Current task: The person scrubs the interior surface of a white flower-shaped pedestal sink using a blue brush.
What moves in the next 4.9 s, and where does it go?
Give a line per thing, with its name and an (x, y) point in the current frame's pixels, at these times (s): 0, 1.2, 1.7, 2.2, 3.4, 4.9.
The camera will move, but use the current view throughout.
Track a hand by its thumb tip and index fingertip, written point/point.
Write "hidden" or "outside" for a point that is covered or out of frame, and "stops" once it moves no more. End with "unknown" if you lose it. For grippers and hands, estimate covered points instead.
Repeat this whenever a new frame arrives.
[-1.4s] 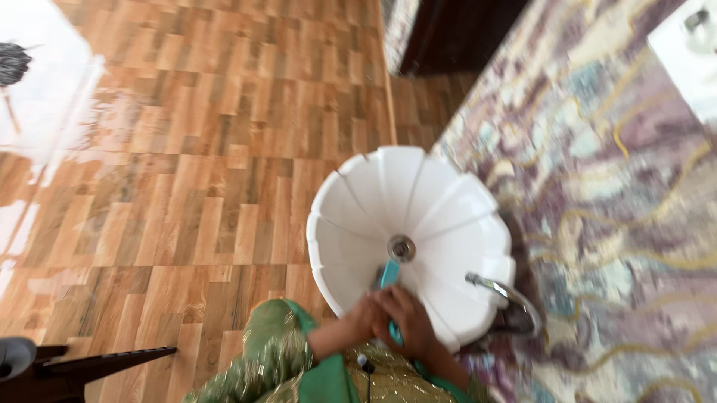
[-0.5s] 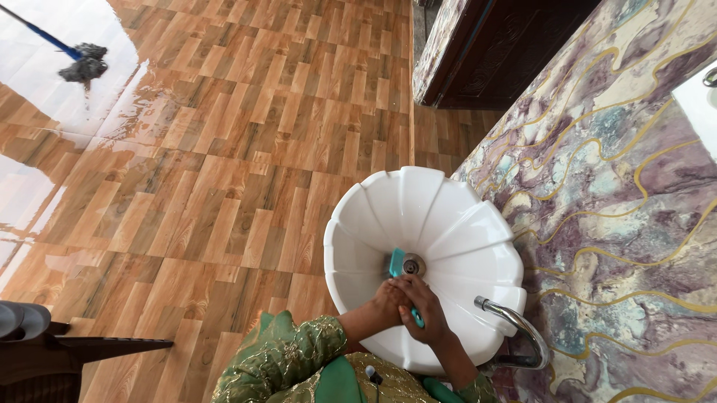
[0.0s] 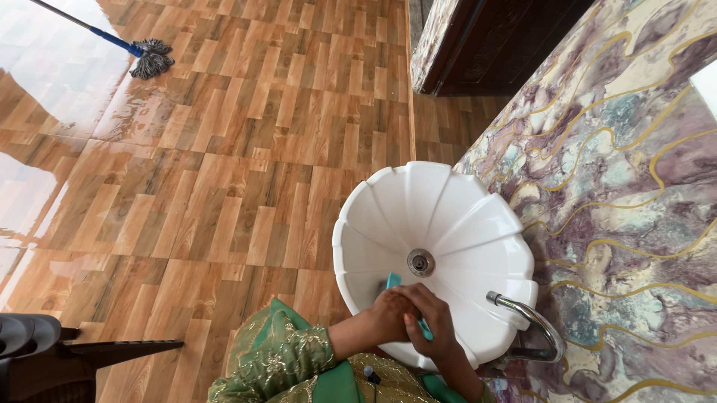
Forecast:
blue scrub brush: (404, 300) (405, 302) (389, 297) (375, 273) (383, 225) (374, 242)
left hand: (416, 332)/(412, 322) (411, 325)/(412, 315) (403, 319)/(407, 304) (373, 292)/(382, 285) (385, 274)/(390, 259) (385, 284)/(385, 274)
right hand: (406, 314)/(398, 287) (397, 307)/(389, 289) (414, 322)/(401, 298) (369, 313)/(367, 287) (382, 270)/(381, 246) (393, 279)/(382, 252)

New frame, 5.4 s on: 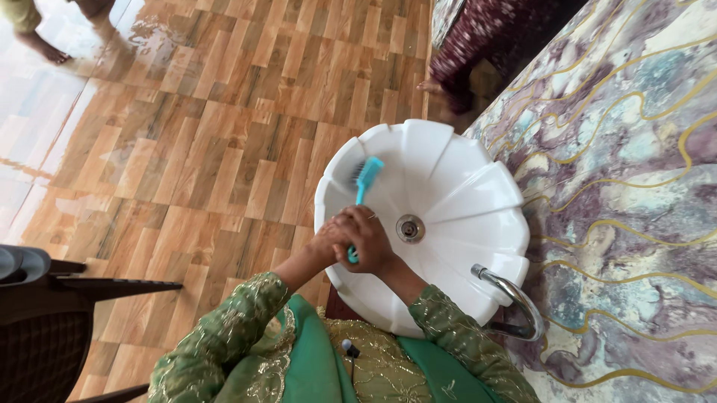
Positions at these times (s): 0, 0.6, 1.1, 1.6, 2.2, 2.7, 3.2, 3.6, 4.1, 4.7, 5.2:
blue scrub brush: (360, 203) (381, 250) (402, 281) (393, 285) (396, 231) (401, 201) (425, 179) (404, 166) (432, 160) (436, 165) (424, 141)
left hand: (360, 248)/(366, 233) (369, 290)/(378, 276) (380, 311)/(390, 303) (367, 317)/(380, 305) (370, 266)/(386, 257) (371, 244)/(389, 241) (381, 201)/(403, 203) (350, 185)/(369, 192) (371, 171)/(381, 171) (388, 163)/(399, 169) (395, 152)/(401, 164)
right hand: (338, 246)/(338, 220) (363, 282)/(362, 252) (371, 310)/(374, 280) (358, 290)/(370, 259) (358, 241)/(376, 222) (367, 228)/(387, 199) (378, 172)/(391, 162) (354, 162)/(370, 152) (387, 138)/(426, 137) (409, 134)/(439, 150) (400, 105)/(431, 113)

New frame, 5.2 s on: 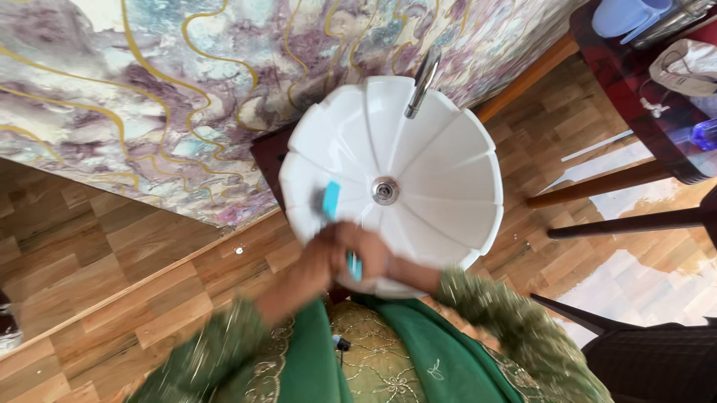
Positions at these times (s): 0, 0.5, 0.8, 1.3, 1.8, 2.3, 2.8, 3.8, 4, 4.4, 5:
blue scrub brush: (335, 226) (354, 248) (364, 195) (372, 237) (386, 230) (362, 206) (345, 166) (345, 158) (351, 155) (359, 162) (392, 164)
left hand: (347, 249)/(353, 235) (369, 284)/(375, 264) (372, 221)/(371, 206) (376, 257)/(377, 245) (386, 266)/(386, 259) (372, 242)/(371, 235) (341, 229)/(346, 208) (340, 192)/(353, 178) (340, 194)/(354, 180) (348, 160)/(371, 131) (342, 125)/(344, 88)
right hand: (338, 271)/(326, 234) (373, 290)/(356, 253) (359, 231)/(347, 203) (366, 270)/(358, 240) (366, 259)/(367, 228) (351, 229)/(368, 199) (329, 207)/(352, 171) (317, 201)/(334, 159) (322, 205)/(354, 171) (360, 190)/(370, 179) (373, 184)/(376, 174)

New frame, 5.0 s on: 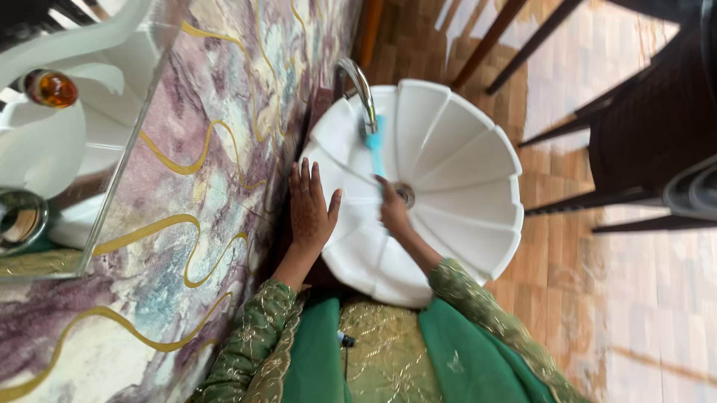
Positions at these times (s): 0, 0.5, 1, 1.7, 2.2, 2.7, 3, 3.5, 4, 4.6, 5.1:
blue scrub brush: (380, 170) (350, 179) (409, 176) (378, 186) (402, 207) (433, 283) (421, 209) (446, 221) (477, 239) (430, 230) (414, 217)
left hand: (340, 191)/(313, 163) (340, 191)/(317, 166) (341, 189)/(316, 162) (391, 223)/(401, 181) (395, 235)/(401, 214) (423, 290)/(434, 268) (424, 235)/(427, 221) (442, 233)/(441, 214) (466, 254)/(463, 240) (438, 257)/(434, 241) (426, 242)/(425, 229)
right hand: (383, 198)/(377, 189) (373, 202)/(362, 183) (414, 199)/(402, 183) (386, 203)/(387, 195) (406, 234)/(420, 225) (447, 287)/(425, 268) (432, 231)/(424, 215) (461, 225)/(452, 219) (507, 242)/(489, 236) (452, 263)/(442, 245) (427, 254)/(417, 235)

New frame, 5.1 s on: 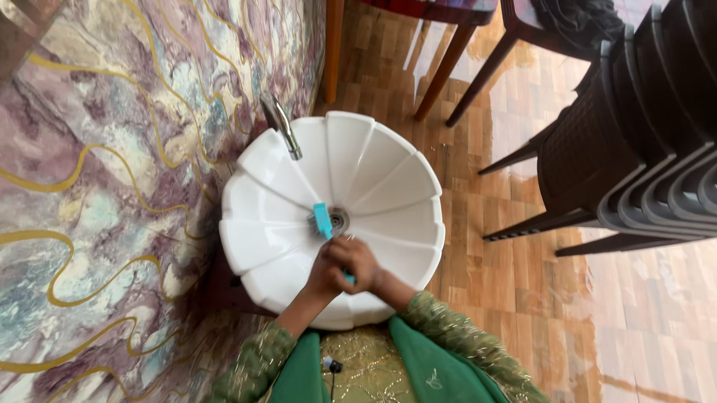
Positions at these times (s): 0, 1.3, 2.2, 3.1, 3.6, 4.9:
blue scrub brush: (332, 241) (318, 248) (384, 238) (406, 233) (407, 253) (331, 222)
left hand: (353, 267)/(352, 254) (332, 287)/(335, 268) (384, 277)/(386, 256) (400, 268)/(404, 248) (395, 266)/(400, 247) (339, 247)/(341, 237)
right hand: (330, 274)/(322, 256) (292, 285)/(293, 266) (355, 273)/(363, 250) (377, 276)/(375, 247) (397, 302)/(392, 272) (334, 248)/(317, 228)

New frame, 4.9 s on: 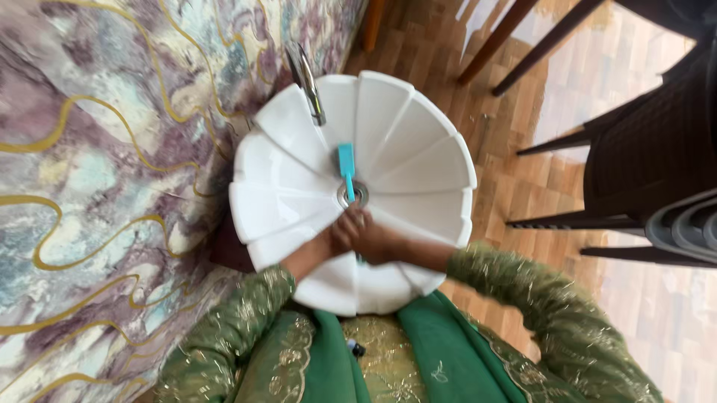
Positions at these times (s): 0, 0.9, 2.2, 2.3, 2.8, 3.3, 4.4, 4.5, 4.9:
blue scrub brush: (352, 198) (322, 222) (312, 273) (311, 270) (335, 269) (353, 263) (385, 218) (414, 245) (398, 217)
left hand: (356, 223)/(360, 213) (330, 247)/(334, 238) (349, 304)/(348, 299) (341, 301)/(344, 291) (356, 297)/(362, 284) (362, 281)/(365, 263) (404, 233)/(405, 226) (409, 254)/(416, 241) (417, 229)/(420, 215)
right hand: (351, 227)/(335, 205) (319, 252)/(306, 234) (366, 325)/(321, 280) (363, 322)/(319, 274) (355, 331)/(319, 294) (344, 303)/(335, 285) (400, 238)/(389, 233) (417, 253)/(408, 252) (413, 213)/(402, 221)

